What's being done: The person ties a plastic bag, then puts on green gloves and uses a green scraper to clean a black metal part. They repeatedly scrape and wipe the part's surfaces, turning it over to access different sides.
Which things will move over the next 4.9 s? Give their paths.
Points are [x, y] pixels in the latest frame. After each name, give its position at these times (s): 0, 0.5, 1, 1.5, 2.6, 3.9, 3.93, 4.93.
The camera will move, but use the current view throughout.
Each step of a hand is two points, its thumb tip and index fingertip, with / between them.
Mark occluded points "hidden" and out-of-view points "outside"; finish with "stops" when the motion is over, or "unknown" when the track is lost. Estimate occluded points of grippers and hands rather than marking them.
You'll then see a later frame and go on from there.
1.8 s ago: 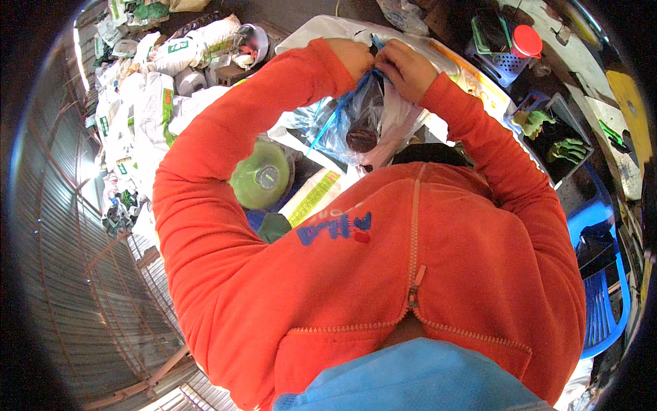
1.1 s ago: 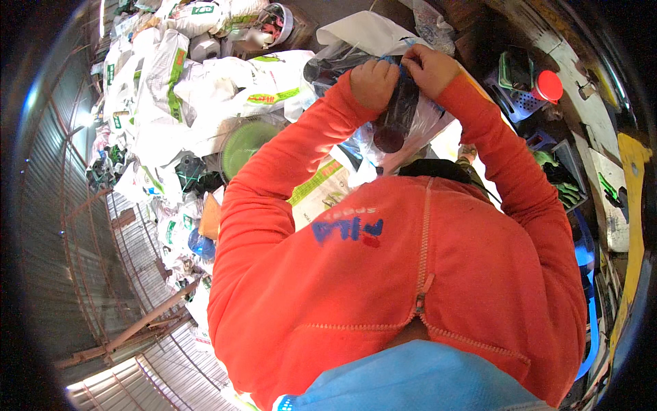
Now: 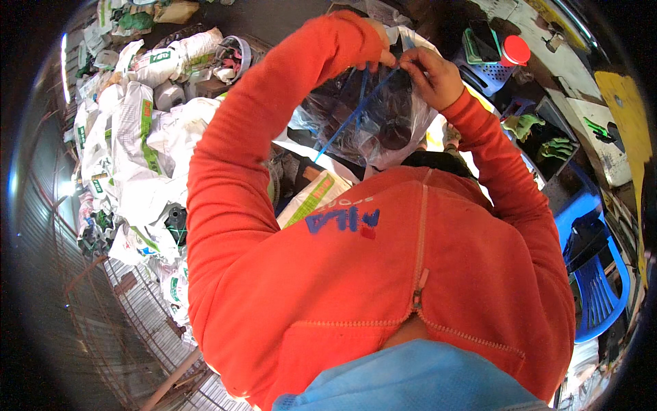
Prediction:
white woven sack with plastic-wrapped parts: [372, 103] [372, 106] [375, 110] [386, 113] [371, 104] [364, 67] [365, 66] [357, 69]
blue plastic string: [368, 95] [367, 98] [361, 100] [394, 73] [359, 100] [397, 78] [398, 76] [368, 64]
left hand: [390, 62]/[376, 61] [397, 60]/[388, 48] [388, 69]/[386, 69] [370, 74]/[366, 66] [388, 69]/[382, 65] [374, 71]/[384, 82] [374, 69]/[385, 82] [387, 98]/[386, 88]
right hand: [404, 66]/[404, 60] [404, 69]/[405, 62] [400, 62]/[398, 54] [380, 52]/[380, 49] [395, 72]/[397, 68] [412, 69]/[409, 80] [413, 67]/[409, 79] [406, 84]/[398, 67]

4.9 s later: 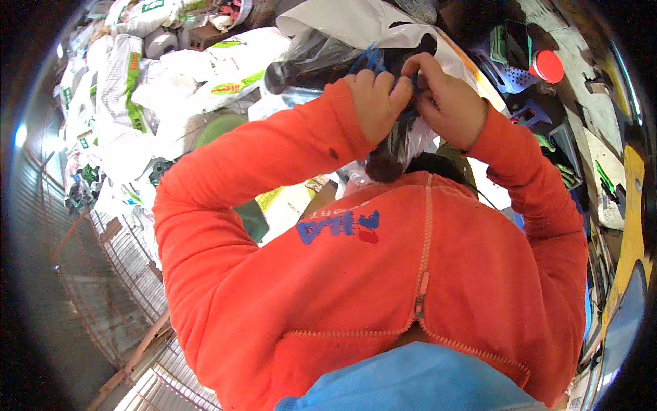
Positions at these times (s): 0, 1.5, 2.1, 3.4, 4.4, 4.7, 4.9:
white woven sack with plastic-wrapped parts: [359, 64] [367, 71] [351, 63] [370, 79] [365, 84] [358, 82] [360, 91]
blue plastic string: [375, 60] [374, 67] [373, 67] [377, 93] [376, 102] [363, 104] [342, 128]
left hand: [389, 106]/[390, 93] [384, 78]/[390, 80] [388, 76]/[382, 73] [367, 94]/[366, 87] [361, 94]/[369, 106] [331, 116]/[335, 96] [245, 129]/[241, 122]
right hand: [416, 94]/[411, 71] [396, 100]/[380, 96] [395, 57]/[397, 52] [420, 90]/[413, 79] [423, 112]/[409, 96] [428, 96]/[426, 86] [469, 29]/[467, 13]

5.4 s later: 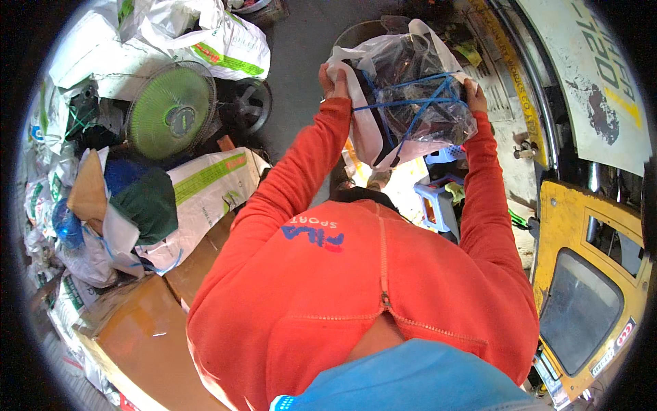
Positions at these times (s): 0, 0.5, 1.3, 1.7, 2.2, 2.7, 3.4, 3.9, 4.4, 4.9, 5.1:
white woven sack with plastic-wrapped parts: [406, 95] [404, 101] [402, 100] [396, 103] [400, 125] stops
black horn-shaped part: hidden hidden [473, 298] [473, 298] [473, 298] [473, 298] [472, 292] [403, 240] [385, 213] stops
black horn-shaped part: hidden hidden hidden [475, 327] [475, 327] [483, 319] [476, 306] [419, 245] [409, 212] stops
left hand: [339, 71]/[325, 63] [355, 54]/[351, 51] [390, 126]/[364, 77] [435, 121]/[438, 86] [425, 175]/[434, 151] [417, 245]/[420, 233] [457, 301]/[465, 291] [397, 248]/[398, 236] [383, 246]/[381, 237] [342, 269]/[338, 262] [376, 254]/[372, 246]
right hand: [463, 84]/[469, 84] [466, 80]/[472, 87] [471, 154]/[476, 148] [412, 268]/[411, 262] [378, 327]/[376, 324] [449, 304]/[448, 303] [458, 310]/[457, 310] [415, 254]/[418, 250] [403, 249]/[405, 243] [470, 221]/[472, 217] [471, 213]/[473, 207]

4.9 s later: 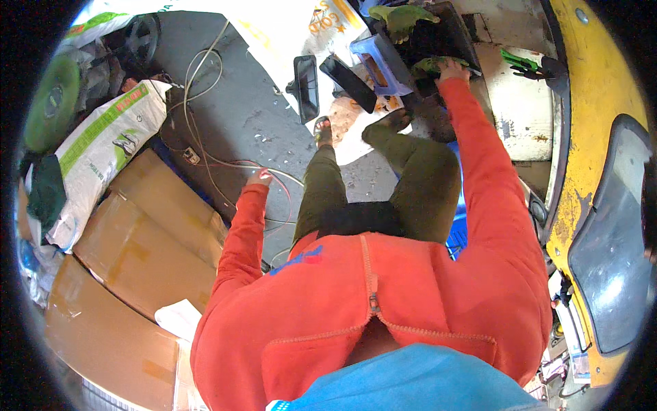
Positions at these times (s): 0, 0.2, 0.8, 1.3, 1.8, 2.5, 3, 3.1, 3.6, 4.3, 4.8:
green work glove: [433, 68] [428, 65] [426, 72] [452, 146] [470, 168] [468, 144] [487, 158] [487, 162] [490, 168] [540, 211] hidden
left hand: [271, 177]/[267, 169] [291, 144]/[286, 133] [424, 68]/[423, 66] [426, 134]/[448, 121] [475, 184]/[458, 169] [471, 153]/[466, 146] [496, 183]/[492, 177] [503, 189]/[500, 183] [502, 191]/[500, 185] [520, 199]/[516, 202] [461, 158]/[457, 152]
right hand: [441, 75]/[443, 70] [439, 62]/[440, 55] [478, 29]/[477, 22] [468, 164]/[474, 157] [470, 158]/[470, 156] [463, 145]/[459, 134] [496, 136]/[482, 144] [493, 131]/[476, 143] [497, 138]/[471, 147] [573, 234]/[572, 257] [542, 168]/[550, 144]

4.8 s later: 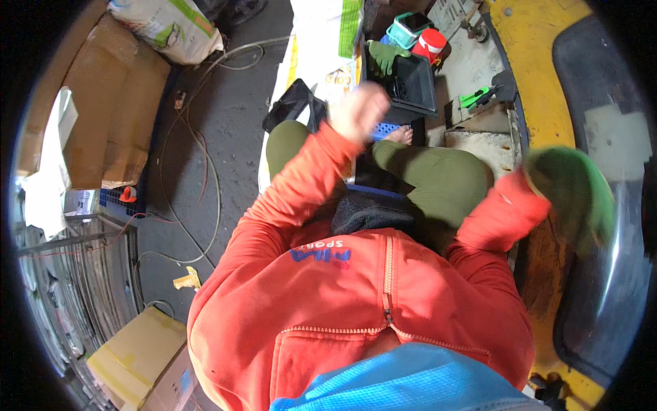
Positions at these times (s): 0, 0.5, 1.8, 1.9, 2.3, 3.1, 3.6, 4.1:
green work glove: [386, 54] [379, 53] [390, 107] [393, 104] [399, 106] [375, 132] [392, 119] [413, 104]
left hand: [376, 106]/[373, 99] [336, 76]/[337, 78] [389, 110]/[379, 102] [393, 110]/[380, 100] [388, 106]/[387, 105] [363, 133]/[359, 130] [377, 114]/[388, 112] [413, 90]/[427, 75]
right hand: [488, 121]/[489, 84] [396, 60]/[400, 59] [396, 111]/[389, 107] [395, 114]/[389, 106] [400, 108]/[393, 106] [383, 118]/[381, 124] [362, 129]/[364, 132] [352, 155]/[357, 146]

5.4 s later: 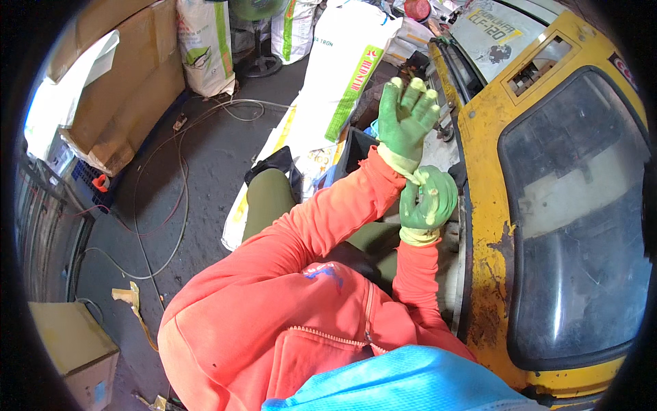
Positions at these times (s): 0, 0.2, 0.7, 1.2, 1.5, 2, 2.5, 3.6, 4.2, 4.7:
black horn-shaped part: [311, 179] [311, 179] [311, 179] [311, 179] [311, 179] [311, 179] [311, 179] [280, 209] [221, 139] [332, 188]
green utility knife scraper: [433, 185] [433, 185] [433, 185] [433, 185] [433, 185] [433, 185] [433, 185] [429, 188] [428, 207] [410, 199]
green work glove: [407, 121] [400, 121] [394, 95] [382, 143] [366, 137] [354, 158] hidden hidden hidden hidden
left hand: [390, 91]/[405, 80] [395, 87]/[405, 78] [372, 50]/[421, 49] [411, 143]/[402, 136] [358, 110]/[378, 112] [374, 168]/[366, 157] [293, 128]/[295, 123] [274, 197]/[272, 198] [210, 144]/[204, 138] [308, 202]/[324, 193]
right hand: [416, 179]/[427, 173] [417, 175]/[418, 176] [416, 169]/[420, 163] [329, 210]/[335, 208] [342, 206]/[359, 186] [361, 181]/[368, 178] [415, 187]/[415, 188] [455, 192]/[441, 182] [421, 204]/[423, 200] [412, 193]/[392, 188]

